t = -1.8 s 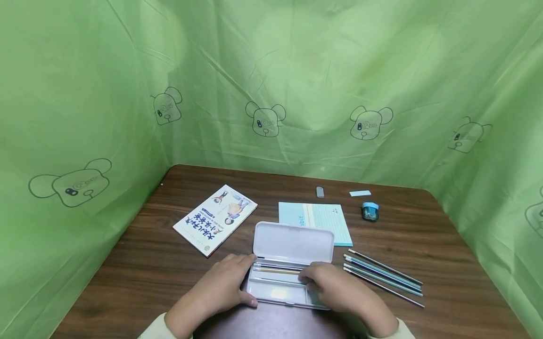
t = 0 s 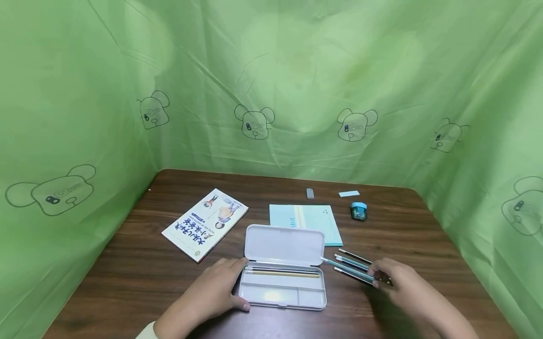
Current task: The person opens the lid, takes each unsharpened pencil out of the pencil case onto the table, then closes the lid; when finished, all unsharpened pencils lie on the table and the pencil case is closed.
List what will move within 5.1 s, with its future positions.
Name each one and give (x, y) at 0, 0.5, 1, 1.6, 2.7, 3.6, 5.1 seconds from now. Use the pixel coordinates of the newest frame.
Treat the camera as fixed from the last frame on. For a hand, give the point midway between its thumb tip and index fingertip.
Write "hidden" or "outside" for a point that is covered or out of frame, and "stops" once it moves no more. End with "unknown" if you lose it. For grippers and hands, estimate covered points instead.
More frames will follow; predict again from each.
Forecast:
light blue pencil: (356, 269) (369, 272) (369, 272) (369, 271) hidden (372, 272) (372, 272)
yellow pencil: (283, 274) (283, 274) (283, 274) (283, 274) (283, 274) (280, 283) (298, 273)
right hand: (371, 285) (385, 284) (384, 284) (383, 282) (340, 277) (290, 293) (310, 283)

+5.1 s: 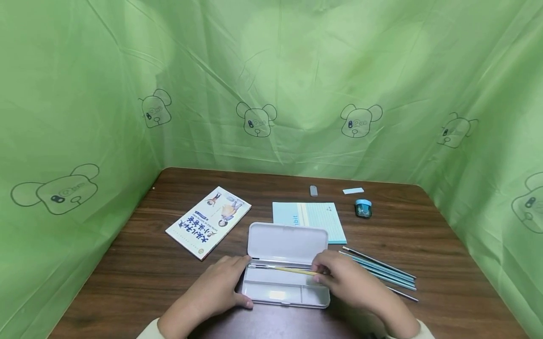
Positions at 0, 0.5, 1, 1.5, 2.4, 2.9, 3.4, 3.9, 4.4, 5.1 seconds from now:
yellow pencil: (301, 271) (365, 257) (378, 257) (378, 259) (378, 262) stops
right hand: (313, 281) (375, 270) (388, 267) (386, 267) (385, 268) (381, 265) (313, 276) (301, 280) stops

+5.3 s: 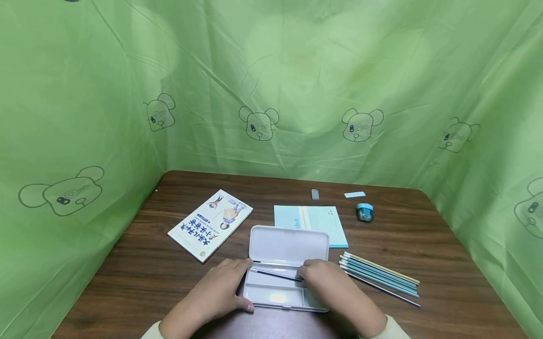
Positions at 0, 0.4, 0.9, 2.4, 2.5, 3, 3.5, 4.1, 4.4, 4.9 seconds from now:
white pencil case: (288, 272) (288, 272) (288, 272) (288, 272) (288, 272) (288, 272) (288, 272) (288, 276) (287, 284) (286, 285)
dark navy pencil: (287, 277) (288, 276) (326, 273) (375, 290) (375, 290) (376, 291) (381, 295) (392, 304) stops
right hand: (304, 284) (302, 282) (346, 284) (391, 303) (391, 302) (388, 298) (329, 247) (322, 252) (324, 274) (308, 283)

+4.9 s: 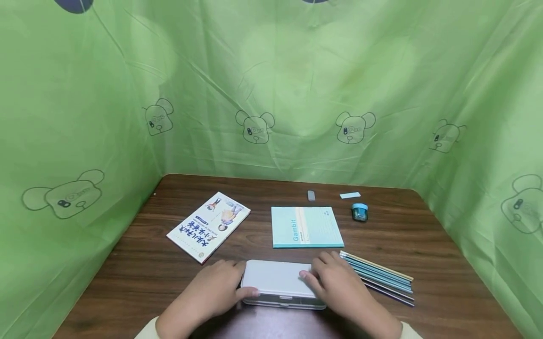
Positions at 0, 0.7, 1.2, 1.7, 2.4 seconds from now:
left hand: (250, 283) (277, 267) unknown
right hand: (305, 281) (287, 265) (286, 266) unknown

